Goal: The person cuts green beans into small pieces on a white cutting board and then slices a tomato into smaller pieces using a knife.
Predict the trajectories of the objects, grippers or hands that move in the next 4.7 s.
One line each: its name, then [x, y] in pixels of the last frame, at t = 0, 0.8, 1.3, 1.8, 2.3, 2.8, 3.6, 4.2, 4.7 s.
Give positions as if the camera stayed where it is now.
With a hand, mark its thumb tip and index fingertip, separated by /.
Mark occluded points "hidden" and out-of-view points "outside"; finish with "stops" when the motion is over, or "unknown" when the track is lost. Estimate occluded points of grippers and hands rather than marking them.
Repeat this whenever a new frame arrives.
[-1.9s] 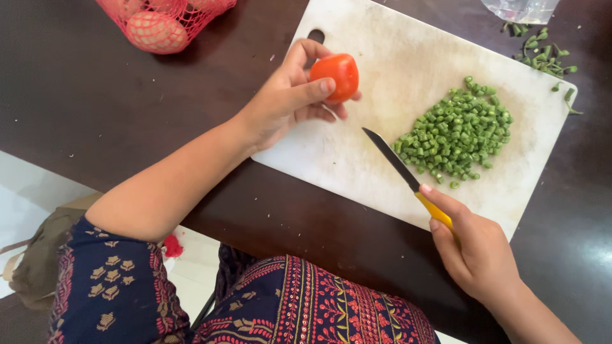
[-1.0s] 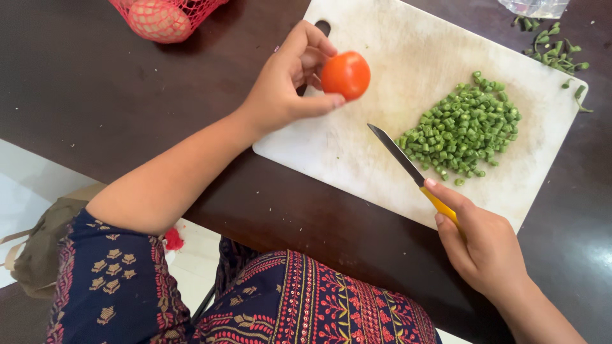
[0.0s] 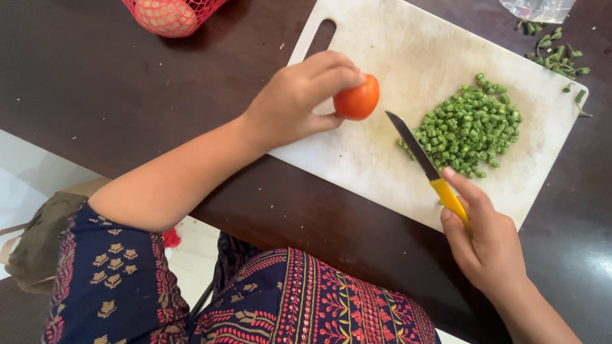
yellow-handled knife: [432, 175] [406, 165] [404, 157] [404, 167] [400, 165] [393, 160] [414, 197] [405, 178] [408, 171]
red tomato: [356, 97] [377, 137] [380, 133] [382, 134] [380, 131] [381, 131] [360, 129] [358, 131] [354, 119]
tomato half: hidden hidden hidden hidden hidden hidden [398, 124] [396, 124] [419, 106]
left hand: [342, 117]/[359, 81] [376, 160]/[364, 123] [376, 156]/[369, 121] [374, 158]/[368, 123] [374, 155]/[366, 120] [373, 155]/[364, 122] [356, 154]/[365, 94] [360, 150]/[368, 95] [355, 140]/[360, 86]
right hand: [445, 214]/[448, 174] [417, 222]/[417, 171] [415, 211]/[410, 163] [414, 217]/[410, 169] [409, 212]/[407, 167] [400, 200]/[402, 167] [429, 242]/[436, 205] [414, 225]/[424, 189] [416, 215]/[425, 179]

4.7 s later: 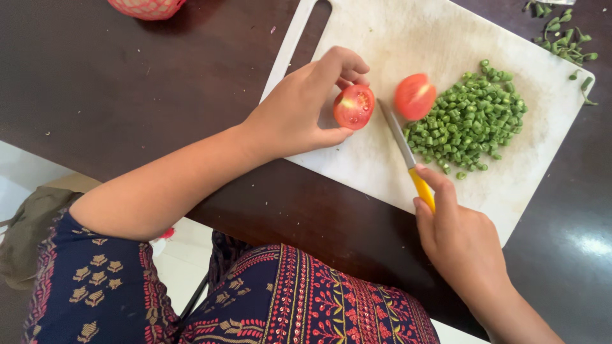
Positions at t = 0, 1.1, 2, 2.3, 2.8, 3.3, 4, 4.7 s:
yellow-handled knife: [409, 161] [460, 136] [441, 138] [443, 143] [428, 145] [465, 163] [423, 143] [421, 149]
red tomato: [354, 107] [400, 94] [413, 118] [417, 116] [413, 114] [418, 115] [417, 116] [421, 123]
left hand: [355, 130]/[361, 71] [387, 61]/[427, 75] [402, 117]/[433, 110] [405, 121]/[434, 109] [409, 126]/[436, 105] [410, 141]/[439, 98] [414, 151]/[437, 103] [416, 158]/[438, 111]
right hand: [418, 206]/[427, 169] [463, 165]/[466, 145] [434, 169]/[459, 126] [437, 174]/[465, 130] [424, 177]/[446, 140] [456, 182]/[484, 166] [434, 165]/[428, 154] [440, 170]/[427, 158]

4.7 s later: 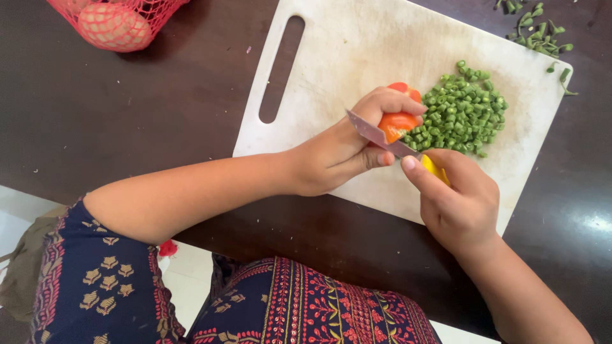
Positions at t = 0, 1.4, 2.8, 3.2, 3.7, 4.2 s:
yellow-handled knife: [402, 150] [415, 140] [406, 168] [547, 72] outside [465, 119]
red tomato: [397, 126] [389, 133] [397, 147] [400, 148] [366, 91] [343, 84]
small tomato stem piece: hidden hidden hidden [514, 63] [548, 64] [588, 66]
left hand: [396, 160]/[411, 113] [393, 165]/[409, 112] [396, 180]/[424, 129] [399, 174]/[421, 127] [370, 126]/[386, 66] [337, 113]/[342, 64]
right hand: [423, 169]/[407, 158] [420, 172]/[434, 147] [417, 166]/[409, 142] [506, 81]/[519, 70] [592, 62]/outside [474, 138]/[483, 117]

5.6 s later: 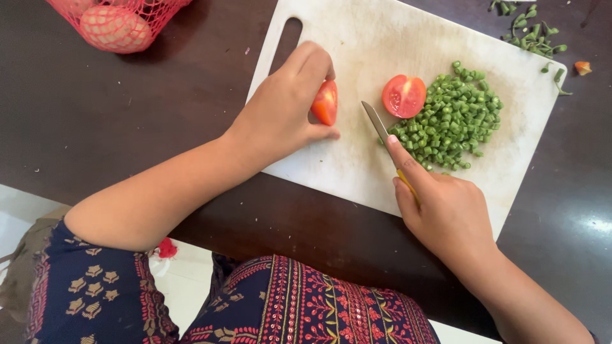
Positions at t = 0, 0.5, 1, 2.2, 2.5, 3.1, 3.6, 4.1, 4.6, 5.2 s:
yellow-handled knife: [387, 145] [390, 161] [397, 157] [382, 138] [373, 120] [369, 128] [414, 174] [377, 140] [374, 145] [368, 142]
red tomato: [324, 102] [341, 105] [343, 97] [351, 112] [351, 110] [355, 108] [352, 111] stops
left hand: [338, 135]/[328, 79] [341, 129]/[329, 91] [341, 123]/[347, 76] [359, 137]/[340, 102] [359, 133]/[341, 99] [357, 129]/[341, 97] [355, 130]/[338, 93] [357, 132]/[338, 96] [354, 130]/[337, 97] [356, 135]/[336, 101]
right hand: [398, 184]/[390, 137] [393, 189]/[387, 139] [396, 183]/[411, 131] [384, 178]/[388, 125] [378, 162]/[382, 110] [375, 163]/[376, 113] [409, 211]/[419, 152] [379, 182]/[389, 129] [376, 182]/[384, 132] [373, 185]/[378, 133]

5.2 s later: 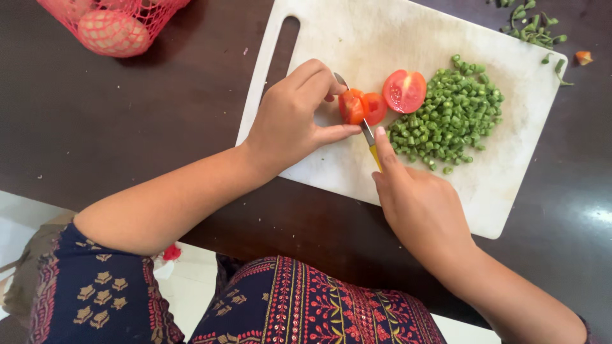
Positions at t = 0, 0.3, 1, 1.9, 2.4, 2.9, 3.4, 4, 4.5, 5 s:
yellow-handled knife: [369, 137] [363, 133] [383, 171] [386, 135] [377, 147] [373, 143] [367, 135] [375, 149] [366, 138] [378, 161]
red tomato: [351, 107] [353, 104] [347, 109] [326, 122] [338, 118] [340, 116] stops
tomato half: [404, 91] [404, 91] [404, 91] [409, 76] [418, 71] stops
tomato slices: [375, 108] [375, 108] [375, 108] [374, 90] [380, 89] stops
left hand: [357, 129]/[336, 95] [357, 128]/[336, 98] [351, 128]/[333, 96] [332, 139]/[324, 112] [343, 140]/[336, 96] [342, 136]/[336, 108] [342, 133]/[334, 113] [344, 132]/[331, 109] [342, 130]/[330, 106] [344, 130]/[329, 104]
right hand: [374, 179]/[379, 127] [369, 168]/[372, 120] [396, 218]/[397, 170] [396, 177]/[397, 134] [389, 192]/[386, 142] [388, 190]/[382, 144] [389, 184]/[375, 140] [391, 197]/[384, 152] [384, 185]/[372, 142] [394, 208]/[384, 164]

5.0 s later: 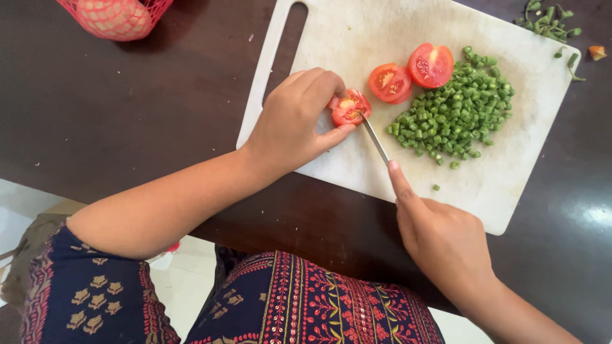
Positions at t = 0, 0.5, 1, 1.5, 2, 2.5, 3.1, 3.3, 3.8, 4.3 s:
yellow-handled knife: [384, 159] [364, 129] [382, 152] [360, 129] [374, 161] [365, 141] [369, 156] [378, 156] [360, 139] [351, 130]
left hand: [350, 125]/[337, 99] [349, 125]/[335, 100] [349, 129]/[336, 95] [351, 127]/[334, 91] [350, 131]/[334, 86] [349, 129]/[332, 83] [350, 129]/[329, 83] [350, 131]/[329, 82] [345, 127]/[324, 74] [346, 127]/[327, 76]
right hand: [399, 206]/[391, 161] [385, 179]/[370, 133] [396, 202]/[387, 155] [378, 180]/[365, 134] [392, 212]/[382, 165] [384, 190]/[373, 145] [389, 205]/[376, 160] [393, 211]/[386, 162] [380, 193]/[367, 145] [374, 182]/[357, 137]

